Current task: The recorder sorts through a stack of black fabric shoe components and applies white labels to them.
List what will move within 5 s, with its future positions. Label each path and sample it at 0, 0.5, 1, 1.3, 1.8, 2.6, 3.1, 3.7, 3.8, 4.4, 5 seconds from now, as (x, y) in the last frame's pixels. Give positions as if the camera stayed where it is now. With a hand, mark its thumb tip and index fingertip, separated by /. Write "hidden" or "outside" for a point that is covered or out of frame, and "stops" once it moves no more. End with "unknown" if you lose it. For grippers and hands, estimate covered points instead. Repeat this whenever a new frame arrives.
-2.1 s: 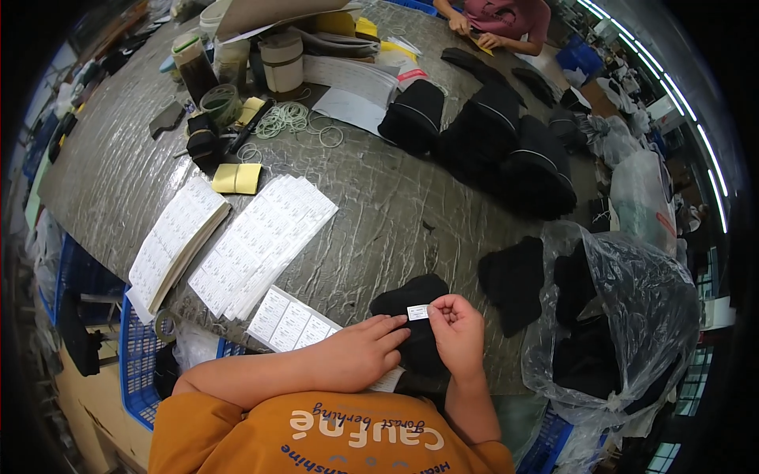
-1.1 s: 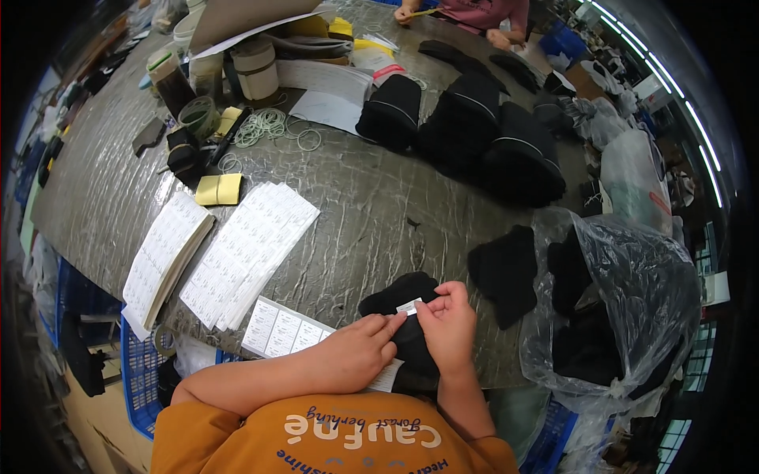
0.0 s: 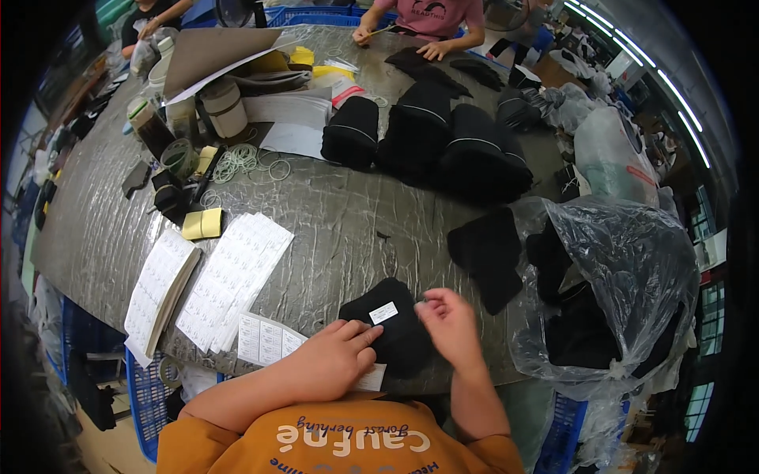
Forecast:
white label sheet: (291, 346) (270, 357) (264, 356) (264, 357) (264, 355) (265, 354) (263, 353) (264, 354) (264, 353) (308, 380) (301, 372)
black fabric shoe piece: (393, 328) (385, 327) (408, 302) (404, 307) (467, 319) (444, 333) (434, 330) (433, 337) (433, 337) (385, 329) (370, 339)
small white label: (383, 313) (383, 305) (410, 283) (407, 289) hidden hidden hidden hidden hidden (388, 308) (368, 320)
left hand: (360, 374)/(357, 360) (348, 374)/(346, 358) (344, 374)/(339, 361) (345, 374)/(340, 361) (346, 374)/(338, 363) (345, 375)/(344, 362) (344, 376)/(341, 363) (346, 376)/(343, 363) (346, 376)/(343, 363) (340, 353)/(345, 339) (335, 321)/(338, 330)
right hand: (418, 307)/(428, 296) (405, 308)/(413, 309) (435, 291)/(437, 278) (433, 291)/(434, 279) (465, 286)/(432, 282) (429, 307)/(398, 308) (413, 305)/(386, 300) (415, 314)/(388, 317) (415, 315)/(388, 318) (414, 300)/(407, 297) (395, 312)/(391, 311)

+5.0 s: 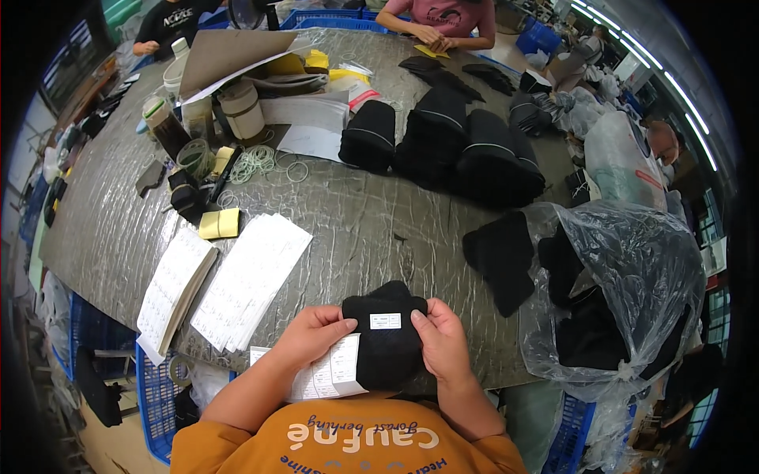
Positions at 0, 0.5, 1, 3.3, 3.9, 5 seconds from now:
white label sheet: (318, 372) (318, 374) (319, 376) (287, 361) stops
small white label: (385, 321) (383, 325) (388, 323) (405, 323) (401, 323) (398, 320)
left hand: (352, 322)/(356, 331) (356, 329)/(364, 327) (354, 328)/(364, 330) (380, 380)/(361, 370) (380, 380)/(363, 368) (374, 371)/(369, 361)
right hand: (412, 313)/(408, 313) (411, 313)/(406, 315) (419, 307)/(410, 312) (415, 323)/(419, 324) (411, 321)/(415, 321) (410, 316)/(420, 312)

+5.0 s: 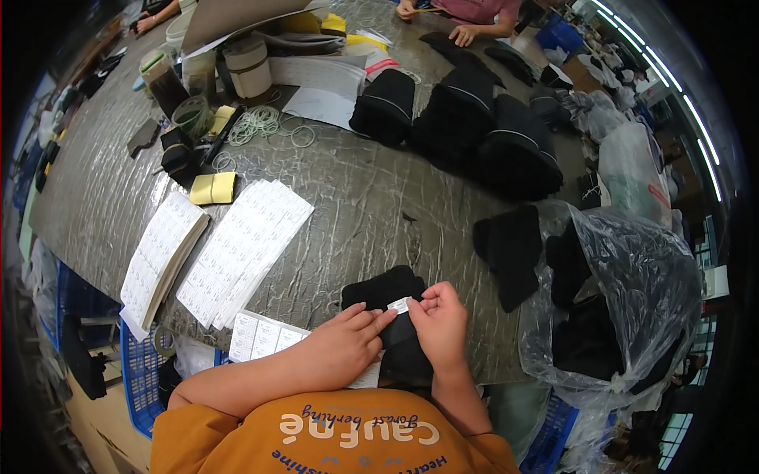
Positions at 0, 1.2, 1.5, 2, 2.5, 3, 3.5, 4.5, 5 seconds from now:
white label sheet: (282, 339) (296, 320) (340, 317) (356, 317) (382, 348) (315, 338) (304, 361) (314, 372) (322, 371)
black fabric shoe piece: (398, 329) (468, 314) (466, 311) (464, 302) (469, 306) stops
small white label: (400, 306) (465, 298) (467, 297) (461, 297) (468, 292) stops
black fabric shoe piece: (394, 274) (394, 274) (394, 274) (394, 274) (394, 274) (394, 274) (383, 309) (372, 315) (372, 315)
black fabric piece: (514, 267) (514, 267) (514, 267) (514, 267) (514, 267) (530, 245) (520, 246) stops
left hand: (370, 358)/(366, 346) (367, 358)/(360, 343) (411, 366)/(413, 345) (432, 345)/(433, 328) (398, 331)/(376, 324) (312, 314)/(301, 314) (350, 324)/(339, 321) (344, 342)/(336, 350) (346, 329)/(335, 343)
right hand: (411, 302)/(422, 298) (485, 298)/(491, 293) (466, 315)/(471, 304) (452, 318)/(455, 302) (468, 305)/(472, 293) (515, 267)/(514, 259) (394, 310)/(410, 278) (365, 367)/(371, 353) (370, 370)/(372, 366)

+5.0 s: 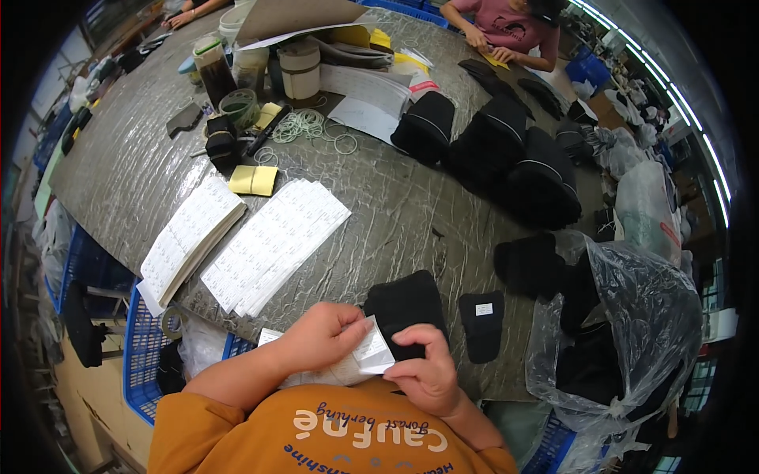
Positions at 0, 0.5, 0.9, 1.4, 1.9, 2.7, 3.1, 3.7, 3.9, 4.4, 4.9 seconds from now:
white label sheet: (342, 367) (295, 333) (295, 331) (293, 333) (295, 332) (314, 314) (295, 310) (339, 350) (341, 355) (353, 349) (306, 328)
black fabric shoe piece: (407, 308) (407, 308) (407, 308) (407, 308) (407, 308) (420, 321) (468, 325) (484, 317) stops
small white label: (379, 364) (415, 309) (408, 309) (408, 307) (411, 306) (412, 303) (467, 307) (480, 313) stops
small white label: hidden hidden hidden hidden hidden hidden hidden hidden (388, 329) (395, 344) (407, 305)
left hand: (370, 329)/(356, 342) (380, 359)/(373, 347) (382, 360)/(372, 348) (380, 358)/(376, 348) (379, 356)/(377, 346) (394, 339)/(392, 330) (375, 334)/(369, 331) (383, 318)/(376, 323) (386, 327)/(374, 338) (368, 312)/(361, 315) (382, 348)/(377, 333)
right hand: (389, 370)/(393, 366) (424, 304)/(424, 300) (417, 304)/(418, 301) (418, 305)/(423, 296) (418, 304)/(435, 288) (433, 300)/(442, 302) (486, 304)/(494, 304) (391, 333)/(401, 323) (390, 339)/(397, 334) (407, 341)/(414, 341) (417, 302)/(421, 303)

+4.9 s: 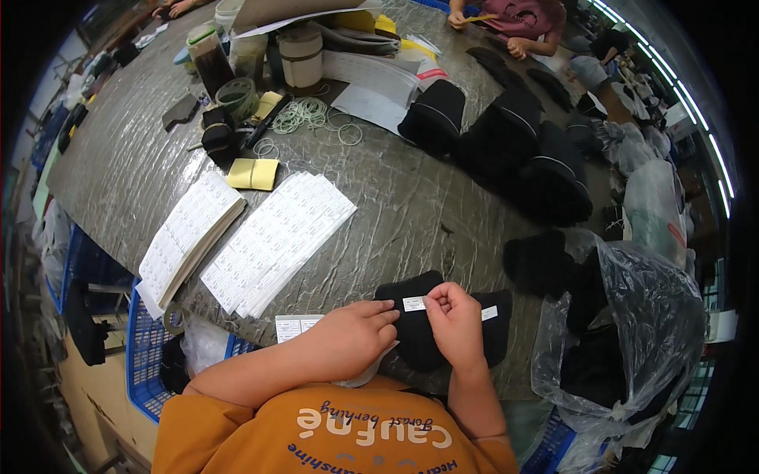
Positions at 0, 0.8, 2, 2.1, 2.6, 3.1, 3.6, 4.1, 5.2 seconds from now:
white label sheet: (311, 328) (346, 362) (304, 325) (302, 325) (303, 322) (303, 322) (303, 323) (308, 319) (354, 346)
black fabric shoe piece: (414, 322) (414, 322) (414, 322) (414, 322) (414, 322) (414, 322) (414, 322) (429, 314) (497, 328)
small white label: (415, 303) (473, 270) (445, 310) (432, 308) (415, 304) (413, 303) (414, 301) (418, 299) (490, 311)
left hand: (389, 349)/(384, 334) (374, 339)/(369, 330) (378, 357)/(375, 344) (378, 356)/(376, 343) (383, 357)/(378, 343) (385, 356)/(379, 344) (383, 355)/(382, 341) (395, 346)/(391, 334) (375, 319)/(364, 317)
right hand: (426, 300)/(429, 302) (445, 298)/(478, 271) (447, 321)/(454, 309) (440, 310)/(441, 305) (425, 301)/(426, 304) (425, 301)/(426, 303) (422, 298)/(438, 286) (434, 294)/(449, 286) (507, 309)/(513, 308)

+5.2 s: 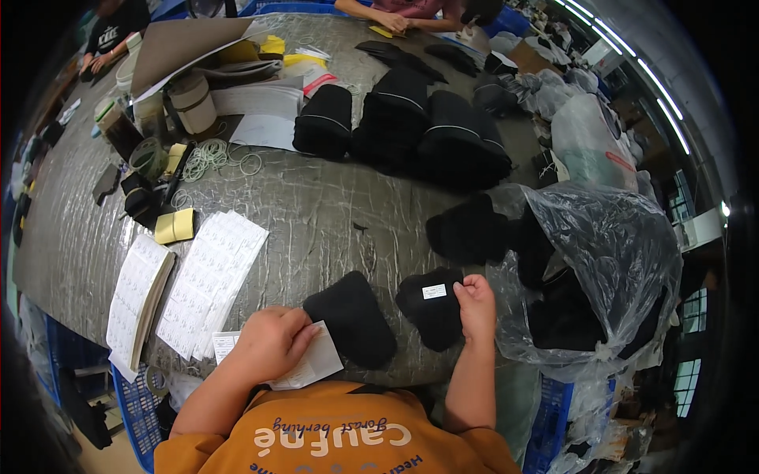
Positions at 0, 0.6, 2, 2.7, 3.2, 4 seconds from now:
white label sheet: (299, 361) (321, 320) (326, 320) (326, 319) (319, 353) (298, 370)
left hand: (311, 331)/(300, 332) (409, 344)/(405, 331) (408, 339)/(407, 325) (411, 335)/(405, 323) (327, 312)/(318, 318) (329, 336)/(328, 342)
right hand: (451, 285)/(457, 282) (426, 294)/(430, 288) (422, 318)/(425, 299) (447, 314)/(450, 300) (343, 329)/(350, 304) (342, 345)/(343, 341)

